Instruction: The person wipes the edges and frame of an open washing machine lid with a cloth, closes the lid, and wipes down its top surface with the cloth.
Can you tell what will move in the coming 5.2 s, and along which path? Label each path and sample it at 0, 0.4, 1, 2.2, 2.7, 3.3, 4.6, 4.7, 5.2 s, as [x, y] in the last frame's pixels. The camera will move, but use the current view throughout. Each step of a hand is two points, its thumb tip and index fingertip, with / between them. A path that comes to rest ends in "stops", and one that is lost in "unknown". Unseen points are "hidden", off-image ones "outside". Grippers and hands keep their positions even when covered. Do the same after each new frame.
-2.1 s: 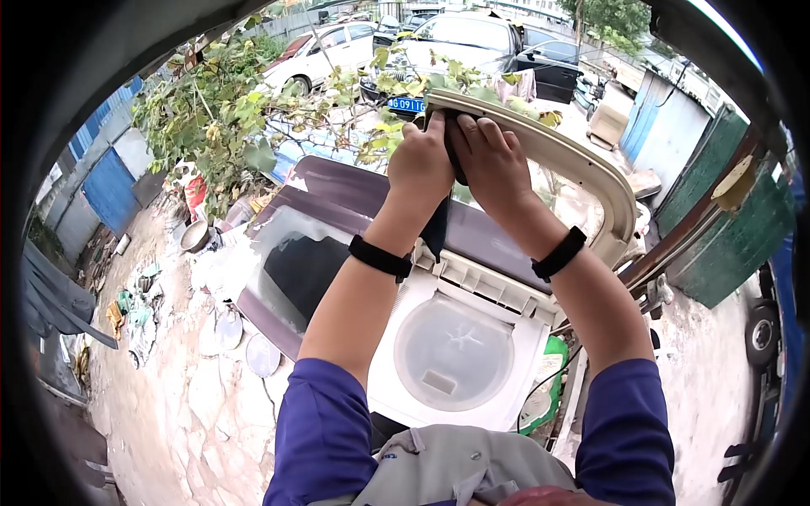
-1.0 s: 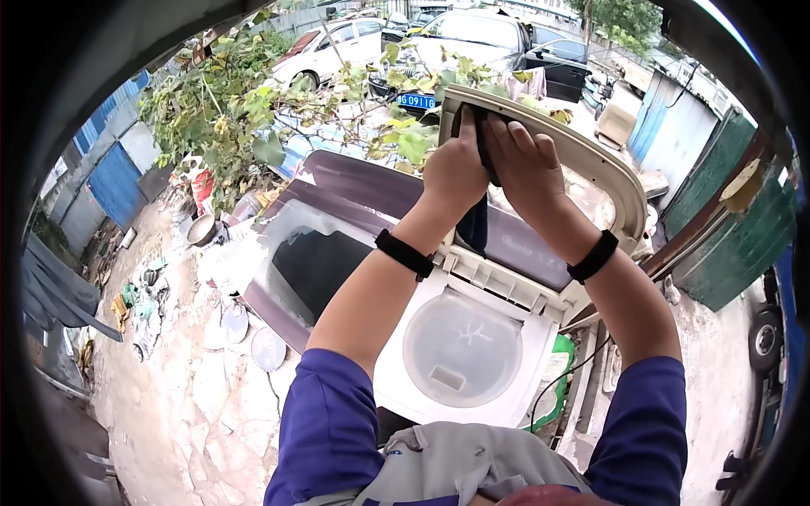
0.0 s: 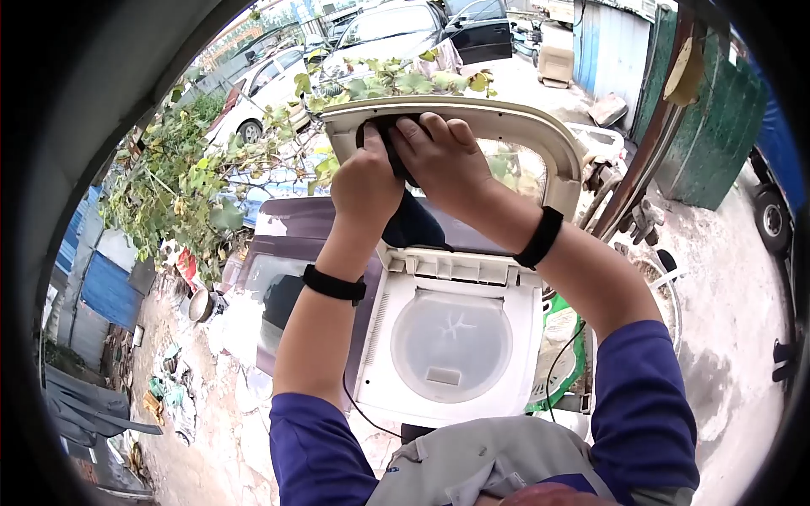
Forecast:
dark blue and grey cloth: [405, 190] [523, 176] [410, 191] [400, 221] [537, 153] [538, 224] [545, 236] [540, 230] [545, 214]
left hand: [389, 162]/[368, 125] [521, 169]/[509, 128] [396, 169]/[365, 122] [402, 160]/[371, 119] [546, 189]/[517, 128] [531, 208]/[559, 162] [531, 202]/[563, 176] [528, 206]/[560, 173] [537, 184]/[563, 166]
right hand: [417, 158]/[401, 130] [541, 172]/[536, 150] [439, 172]/[412, 146] [399, 155]/[397, 142] [558, 201]/[555, 166] [553, 247]/[566, 201] [570, 248]/[572, 221] [567, 245]/[573, 217] [557, 239]/[586, 188]

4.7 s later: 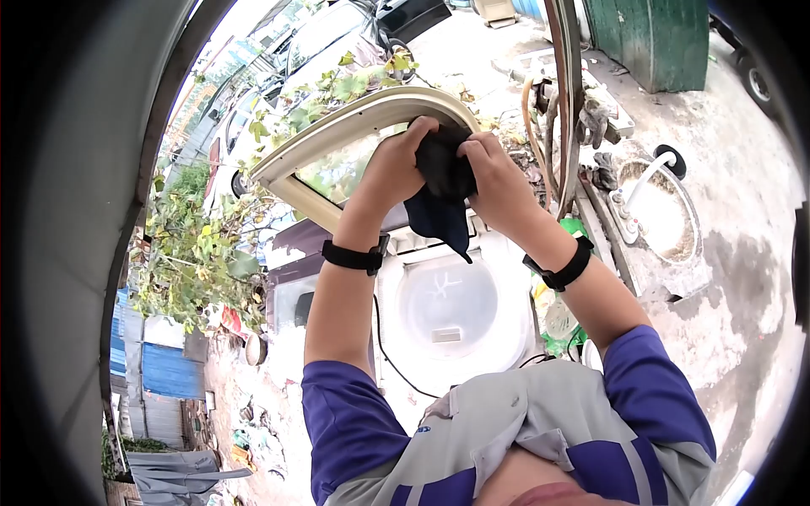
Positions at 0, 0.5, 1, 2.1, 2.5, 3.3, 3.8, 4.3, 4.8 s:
dark blue and grey cloth: [442, 180] [434, 165] [451, 169] [452, 176] [465, 171] [425, 145] [444, 144] [439, 136] [441, 134]
left hand: [427, 163]/[439, 123] [414, 144]/[427, 118] [424, 151]/[426, 121] [420, 191]/[428, 154] [438, 179]/[438, 162] [407, 149]/[413, 126] [426, 163]/[448, 151] [426, 170]/[446, 144] [435, 168]/[449, 141]
right hand: [477, 181]/[463, 155] [464, 180]/[458, 125] [469, 174]/[476, 145] [496, 154]/[489, 136] [477, 139]/[480, 122] [460, 133]/[457, 118] [465, 127]/[475, 119] [455, 119]/[470, 109] [449, 119]/[467, 108]

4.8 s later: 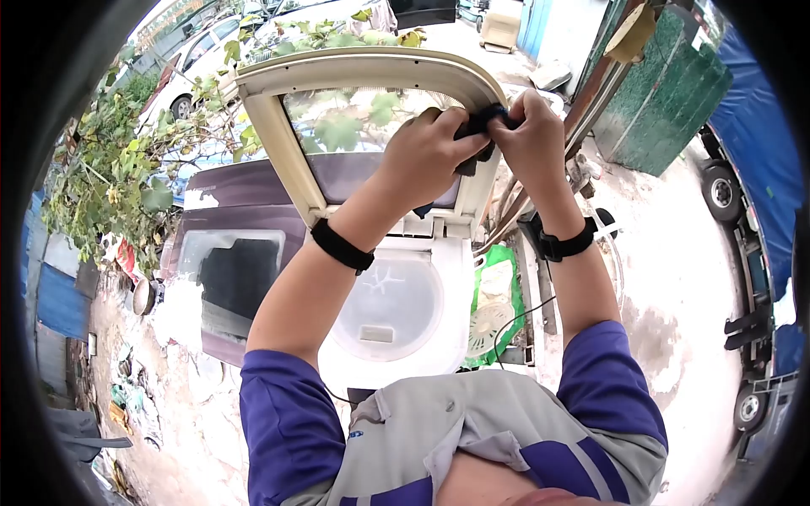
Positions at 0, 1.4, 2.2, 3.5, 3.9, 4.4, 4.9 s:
dark blue and grey cloth: [477, 129] [371, 105] [417, 97] [386, 91] [284, 98] [358, 94] [262, 103]
left hand: [451, 158]/[485, 140] [360, 138]/[367, 95] [394, 133]/[407, 103] [372, 137]/[379, 100] [293, 138]/[278, 101] [358, 143]/[350, 101] [265, 138]/[255, 118]
right hand: [493, 119]/[517, 118] [355, 61]/[352, 37] [420, 60]/[425, 44] [384, 62]/[389, 47] [264, 70]/[264, 54] [355, 58]/[360, 44] [248, 72]/[249, 60]

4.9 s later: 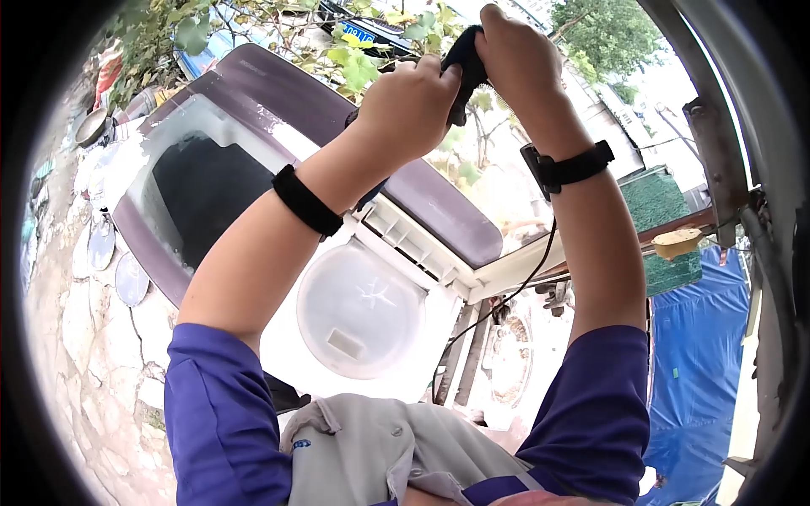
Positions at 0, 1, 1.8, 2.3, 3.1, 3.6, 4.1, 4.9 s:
dark blue and grey cloth: [464, 71] [475, 78] [484, 82] [565, 213] [474, 117] [385, 363] [313, 465] [211, 422]
washing machine lid with clear window: [471, 171] [471, 171] [471, 171] [471, 171] [472, 176] [398, 221] [370, 315] [370, 315]
left hand: [438, 99]/[448, 75] [445, 126]/[464, 84] [475, 115]/[480, 97] [523, 223]/[548, 206] [452, 129]/[476, 94] [390, 361]/[404, 323] [313, 448]/[318, 434] [186, 420]/[189, 407]
right hand: [479, 34]/[494, 29] [490, 43]/[506, 39] [494, 40]/[501, 36] [595, 193]/[606, 185] [529, 97]/[527, 69] [473, 343]/[475, 319] [339, 449]/[334, 440] [251, 415]/[243, 406]

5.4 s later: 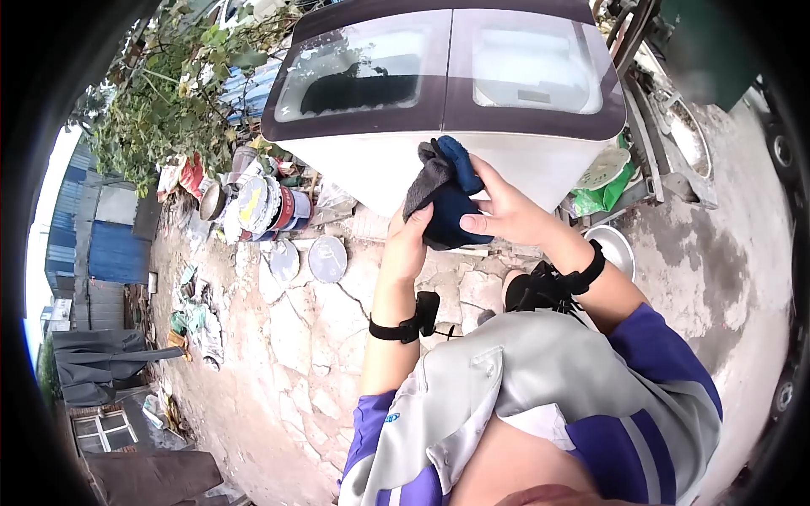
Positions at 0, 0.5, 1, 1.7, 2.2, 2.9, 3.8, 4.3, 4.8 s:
dark blue and grey cloth: [445, 196] [539, 100] outside [549, 78] [528, 86] [495, 85] [445, 92] [477, 102] [547, 106]
left hand: [429, 205]/[436, 178] [514, 94]/[514, 87] [497, 4]/outside [534, 106]/[540, 76] [503, 109]/[508, 82] [465, 98]/[467, 88] [416, 121]/[419, 105] [444, 148]/[451, 112] [516, 152]/[524, 120]
right hand: [460, 220]/[456, 156] [561, 99]/[547, 81] [648, 12]/outside [544, 106]/[552, 80] [516, 111]/[522, 85] [506, 107]/[515, 77] [448, 109]/[457, 84] [460, 139]/[465, 95] [538, 145]/[540, 102]

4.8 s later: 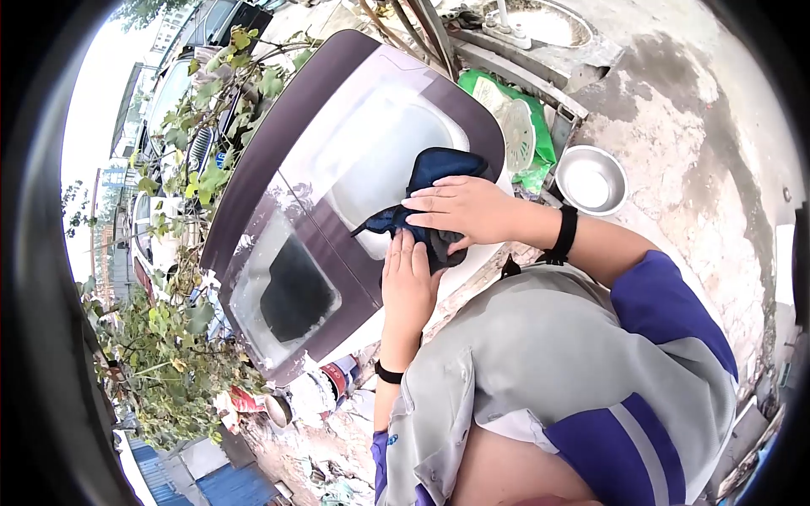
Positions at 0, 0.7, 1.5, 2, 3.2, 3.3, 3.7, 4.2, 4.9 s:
dark blue and grey cloth: [424, 205] [465, 193] [449, 201] [472, 144] [436, 100] [426, 91] [377, 68] [420, 78] [414, 72]
left hand: [441, 271]/[421, 243] [452, 251]/[458, 227] [453, 252]/[444, 225] [509, 190]/[480, 175] [478, 144]/[460, 123] [470, 133]/[448, 111] [408, 95]/[388, 77] [458, 117]/[431, 91] [457, 90]/[424, 80]
right hand: [452, 248]/[415, 220] [495, 196]/[464, 185] [482, 221]/[449, 195] [510, 159]/[477, 142] [471, 117]/[441, 89] [457, 104]/[430, 81] [393, 60]/[381, 54] [446, 86]/[439, 70] [425, 74]/[427, 71]

